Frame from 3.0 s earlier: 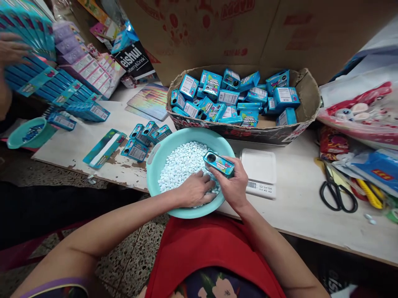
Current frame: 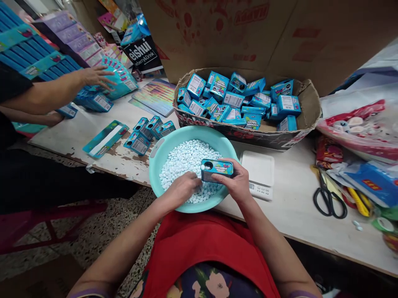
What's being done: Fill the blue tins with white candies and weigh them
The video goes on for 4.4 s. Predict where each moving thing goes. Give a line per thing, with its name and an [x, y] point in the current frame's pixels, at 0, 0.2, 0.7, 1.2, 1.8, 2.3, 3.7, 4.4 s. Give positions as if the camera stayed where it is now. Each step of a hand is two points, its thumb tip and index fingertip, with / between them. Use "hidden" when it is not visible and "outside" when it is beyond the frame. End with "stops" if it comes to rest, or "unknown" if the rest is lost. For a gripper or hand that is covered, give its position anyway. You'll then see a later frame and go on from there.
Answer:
blue candy tin: [217, 169] [210, 168] [206, 170] [207, 170] [269, 163] stops
left hand: [198, 186]/[201, 188] [190, 165]/[189, 162] [196, 146]/[194, 152] [187, 145]/[188, 151] [194, 183]/[194, 176] [194, 187]/[195, 180] [194, 150]/[192, 159] [224, 156]/[221, 159]
right hand: [211, 174]/[217, 162] [206, 175]/[211, 162] [200, 178]/[205, 166] [203, 177]/[208, 165] [266, 162]/[276, 155] [303, 189]/[304, 186] [288, 196]/[291, 194] [287, 194]/[288, 193]

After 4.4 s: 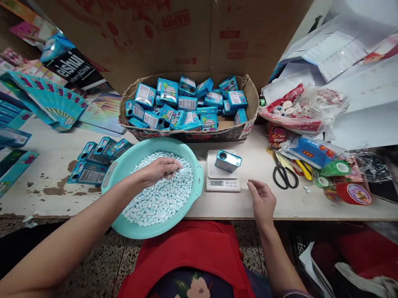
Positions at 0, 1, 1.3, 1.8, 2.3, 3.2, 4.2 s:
blue candy tin: [228, 161] [228, 161] [228, 161] [228, 161] [228, 161] [157, 187] hidden
left hand: [183, 166]/[182, 168] [223, 154]/[230, 154] [219, 150]/[225, 153] [167, 182]/[167, 182] [166, 188]/[171, 187] [152, 195]/[150, 180] unknown
right hand: [249, 184]/[252, 181] [251, 185]/[251, 183] [251, 185]/[251, 182] [252, 186]/[254, 183] [232, 173]/[243, 160] [169, 193]/[169, 175] [197, 145]/[199, 141]

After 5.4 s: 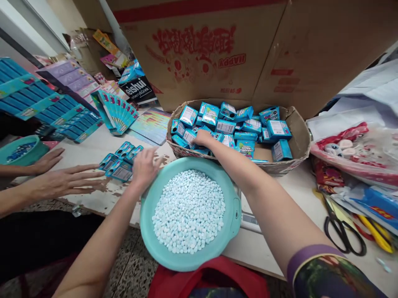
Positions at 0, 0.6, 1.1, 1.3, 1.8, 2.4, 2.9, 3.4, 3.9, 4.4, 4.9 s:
blue candy tin: [191, 137] [218, 169] [208, 203] [202, 206] [202, 211] [202, 211] [203, 212] [225, 192] [212, 188] [196, 211] [198, 213]
left hand: [163, 161]/[159, 151] [222, 217]/[217, 199] [194, 205]/[194, 205] [183, 188]/[182, 190] [186, 183]/[182, 181] [186, 185]/[183, 187] [190, 182]/[188, 187] [197, 196]/[199, 189] [210, 230]/[208, 222] [170, 187]/[171, 188] [177, 187]/[178, 190]
right hand: [191, 144]/[195, 138] [224, 172]/[232, 158] [205, 208]/[211, 194] [200, 211]/[203, 199] [197, 218]/[198, 206] [197, 217]/[200, 204] [197, 219]/[199, 206] [224, 198]/[232, 183] [210, 192]/[216, 180] [196, 217]/[199, 204] [194, 223]/[197, 207]

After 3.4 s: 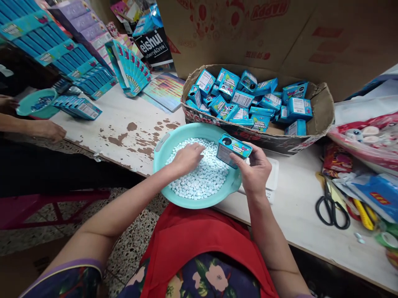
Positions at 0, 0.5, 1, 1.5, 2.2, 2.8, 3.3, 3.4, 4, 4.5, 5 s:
blue candy tin: [233, 151] [222, 148] [204, 163] [206, 164] [206, 162] [210, 163] [204, 163] [204, 163] [205, 162] [211, 162] [240, 157]
left hand: [204, 157]/[206, 152] [211, 186]/[210, 181] [184, 135]/[184, 139] [191, 135]/[190, 141] [193, 136]/[192, 142] [185, 131]/[185, 139] [191, 138]/[192, 144] [190, 138]/[192, 144] [185, 139]/[187, 145] [192, 164]/[194, 163] [199, 177]/[199, 171]
right hand: [232, 155]/[242, 144] [219, 151]/[225, 142] [203, 169]/[207, 159] [201, 172]/[205, 160] [203, 169]/[208, 158] [208, 170]/[215, 157] [202, 169]/[207, 159] [202, 170]/[207, 159] [203, 170]/[210, 157] [209, 169]/[217, 155] [246, 163]/[258, 152]

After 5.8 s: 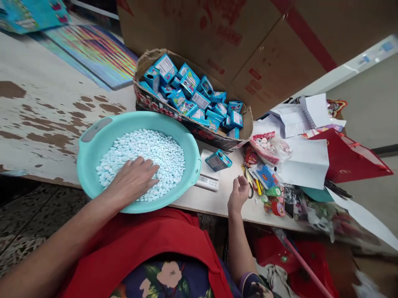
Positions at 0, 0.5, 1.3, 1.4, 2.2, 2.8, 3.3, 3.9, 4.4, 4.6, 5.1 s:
blue candy tin: [218, 161] [218, 161] [218, 161] [218, 161] [218, 161] [217, 176] [221, 171] [219, 163] stops
left hand: [155, 178]/[156, 173] [151, 179]/[152, 186] [150, 156]/[145, 161] [147, 147]/[144, 153] [164, 138]/[166, 148] [226, 135]/[220, 155] [209, 126]/[204, 144] [157, 181]/[154, 171] [158, 184]/[155, 174] [157, 185]/[156, 177] [147, 188]/[152, 187]
right hand: [236, 181]/[241, 177] [224, 199]/[236, 198] [222, 201]/[236, 199] [222, 201]/[236, 198] [220, 170]/[234, 161] [215, 181]/[220, 171] [220, 175]/[224, 167] [223, 170]/[233, 162] [225, 207]/[233, 204] [228, 203]/[236, 200] [227, 196]/[235, 194]

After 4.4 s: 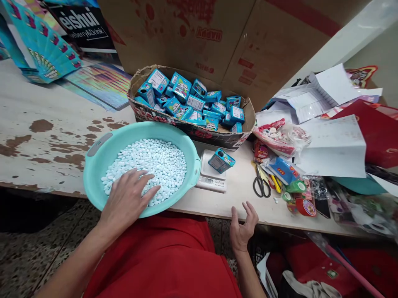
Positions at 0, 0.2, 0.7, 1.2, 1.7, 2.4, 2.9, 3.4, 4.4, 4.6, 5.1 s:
blue candy tin: [221, 161] [221, 161] [221, 161] [221, 161] [211, 155] [177, 154] [50, 80] hidden hidden hidden hidden
blue candy tin: [198, 89] [198, 89] [198, 89] [198, 89] [198, 89] [198, 89] [198, 89] [197, 86] [221, 138] [207, 147] [171, 159]
left hand: [156, 188]/[154, 179] [154, 189]/[155, 182] [147, 193]/[153, 192] [150, 191]/[155, 188] [148, 161]/[158, 161] [153, 159]/[151, 141] [78, 106]/[42, 91] [83, 126]/[64, 105] [185, 159]/[179, 153] [181, 175]/[178, 171] [147, 147]/[146, 149]
right hand: [235, 209]/[243, 204] [237, 203]/[247, 199] [237, 196]/[245, 193] [234, 193]/[243, 188] [212, 162]/[216, 153] [183, 162]/[189, 153] [208, 125]/[212, 118] [195, 92]/[196, 80] [223, 147]/[232, 136] [207, 151]/[217, 141] [166, 165]/[171, 153]

